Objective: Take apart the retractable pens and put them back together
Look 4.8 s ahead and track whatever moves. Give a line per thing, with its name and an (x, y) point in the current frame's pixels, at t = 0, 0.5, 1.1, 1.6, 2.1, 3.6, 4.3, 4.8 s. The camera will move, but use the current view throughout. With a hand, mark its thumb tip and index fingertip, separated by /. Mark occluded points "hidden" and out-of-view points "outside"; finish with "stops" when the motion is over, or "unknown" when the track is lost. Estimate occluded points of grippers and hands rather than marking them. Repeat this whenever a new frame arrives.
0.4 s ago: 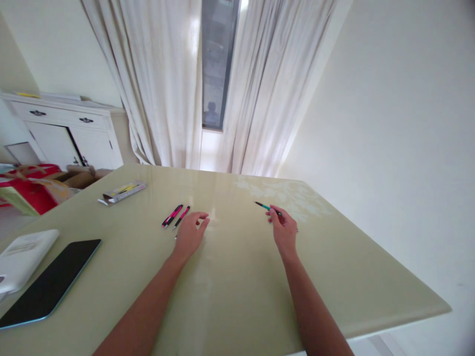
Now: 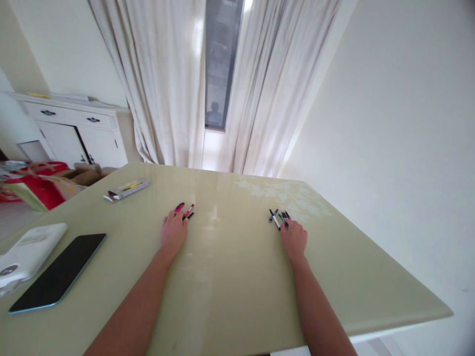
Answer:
pink retractable pen: (188, 212) (184, 214) (186, 213) (196, 217) (225, 226) (226, 229) (227, 228) (230, 226)
left hand: (185, 220)/(186, 214) (187, 220)/(185, 218) (187, 218)/(184, 218) (188, 218)/(187, 216) (217, 225)/(217, 223) (219, 228)/(218, 233) (219, 228)/(217, 233) (212, 226)/(220, 227)
right hand: (284, 224)/(284, 220) (277, 222)/(276, 224) (230, 229)/(229, 232) (228, 233)/(227, 234) (229, 225)/(226, 229) (228, 226)/(226, 230) (228, 226)/(227, 230) (231, 224)/(228, 227)

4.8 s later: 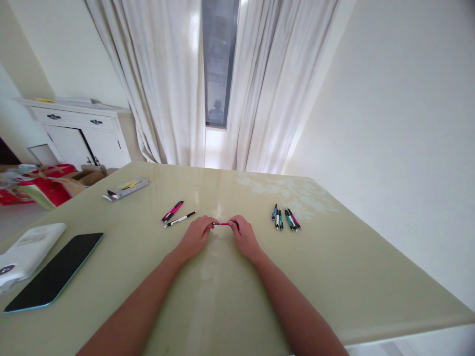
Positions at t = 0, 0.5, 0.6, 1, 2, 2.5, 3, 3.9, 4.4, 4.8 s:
pink retractable pen: (226, 223) (235, 219) (241, 221) (240, 223) (240, 223) (240, 223) (240, 223) (245, 222) (227, 227) (226, 223)
black pen grip section: hidden (204, 224) (205, 226) (209, 226) (206, 226) (205, 225) (206, 227) (215, 233) stops
thin ink refill: hidden (217, 220) (219, 223) (219, 224) (222, 225) (221, 234) (212, 245) stops
left hand: (211, 224)/(219, 225) (214, 221)/(211, 225) (217, 224)/(212, 230) (218, 225)/(218, 228) (214, 225)/(218, 224) (211, 225)/(213, 228) (212, 227)/(213, 229) (219, 235)/(224, 235) (220, 228)/(223, 226) (217, 223)/(218, 222)
right hand: (230, 222)/(228, 225) (238, 217)/(235, 221) (243, 219)/(240, 222) (229, 221)/(228, 220) (232, 223)/(229, 226) (230, 232)/(226, 235) (220, 244)/(219, 245) (245, 222)/(245, 222) (227, 229)/(225, 229) (228, 226)/(227, 224)

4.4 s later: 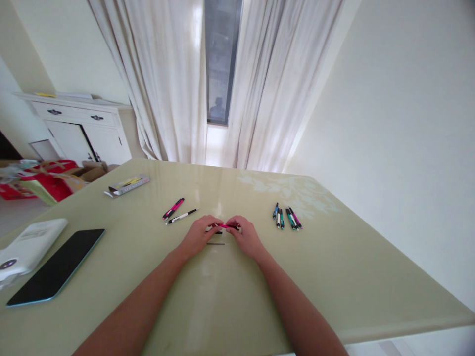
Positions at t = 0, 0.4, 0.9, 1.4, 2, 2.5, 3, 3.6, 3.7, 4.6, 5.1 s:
pink retractable pen: (229, 225) (227, 221) (231, 220) (244, 219) stops
black pen grip section: (217, 233) (217, 233) (217, 233) (217, 233) (217, 233) (217, 233) (217, 233) (217, 233) (217, 233) (209, 220) (215, 229)
thin ink refill: (215, 243) (215, 243) (215, 243) (215, 243) (212, 243) (225, 223) (225, 222) (226, 229) (227, 226) (227, 221) (223, 230)
left hand: (221, 226)/(224, 223) (218, 221)/(219, 220) (218, 223)/(219, 225) (214, 222)/(216, 223) (214, 225)/(215, 229) (213, 217)/(216, 219) (214, 217)/(218, 219) (221, 227)/(223, 226) (217, 220)/(220, 215) (214, 219)/(219, 218) (221, 230)/(227, 230)
right hand: (228, 227)/(226, 227) (229, 224)/(228, 222) (232, 223)/(231, 221) (247, 221)/(245, 218) (220, 243)/(219, 243) (234, 225)/(232, 228) (232, 225)/(230, 229) (229, 228)/(227, 232) (230, 226)/(229, 229) (234, 223)/(233, 226) (223, 230)/(225, 233)

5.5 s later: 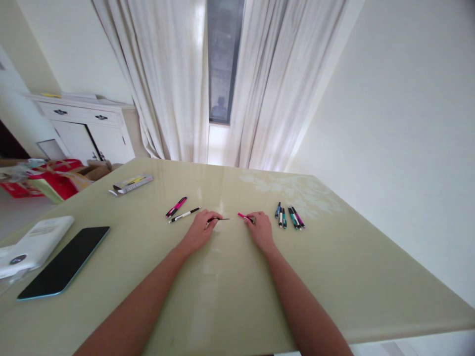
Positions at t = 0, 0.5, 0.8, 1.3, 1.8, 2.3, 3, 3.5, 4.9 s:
pink retractable pen: (246, 218) (238, 218) (232, 220) (229, 221) (228, 223) (226, 224) (227, 220) stops
right hand: (247, 218)/(247, 216) (240, 219)/(239, 218) (237, 221)/(235, 219) (235, 223)/(232, 221) (233, 224)/(230, 222) (235, 221)/(231, 232) (236, 218)/(233, 229) (238, 217)/(234, 228) (238, 216)/(235, 226)

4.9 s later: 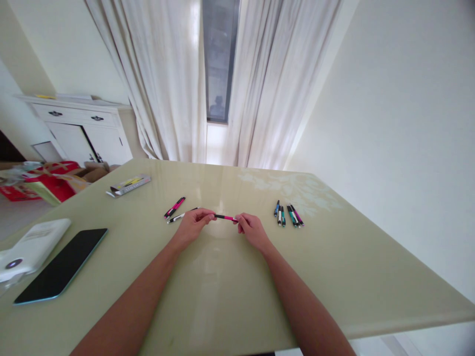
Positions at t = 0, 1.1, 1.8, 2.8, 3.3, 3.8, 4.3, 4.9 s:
pink retractable pen: (228, 218) (232, 216) (232, 219) (296, 212) (293, 217) (290, 222) stops
pink retractable pen: (177, 206) (177, 206) (177, 206) (177, 206) (180, 207) (196, 204) (229, 221) (228, 223)
left hand: (216, 215)/(216, 217) (218, 217)/(218, 219) (219, 221)/(219, 223) (185, 211)/(183, 207) (176, 211)/(175, 209) (188, 206)/(190, 207) (219, 220)/(221, 219) (224, 223)/(222, 222)
right hand: (237, 215)/(234, 225) (242, 209)/(238, 222) (235, 218)/(235, 219) (293, 212)/(293, 211) (272, 206)/(272, 207) (236, 220)/(235, 214) (232, 221)/(230, 223) (229, 225)/(228, 225)

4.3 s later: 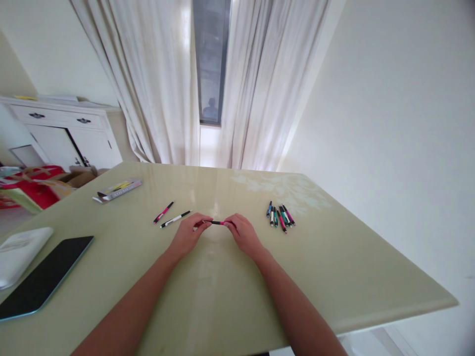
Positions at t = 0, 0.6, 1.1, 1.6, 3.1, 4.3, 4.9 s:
left hand: (211, 222)/(213, 221) (216, 226)/(214, 225) (215, 224)/(213, 235) (217, 228)/(216, 233) (218, 230)/(218, 233) (217, 228)/(219, 230) (215, 227)/(217, 226)

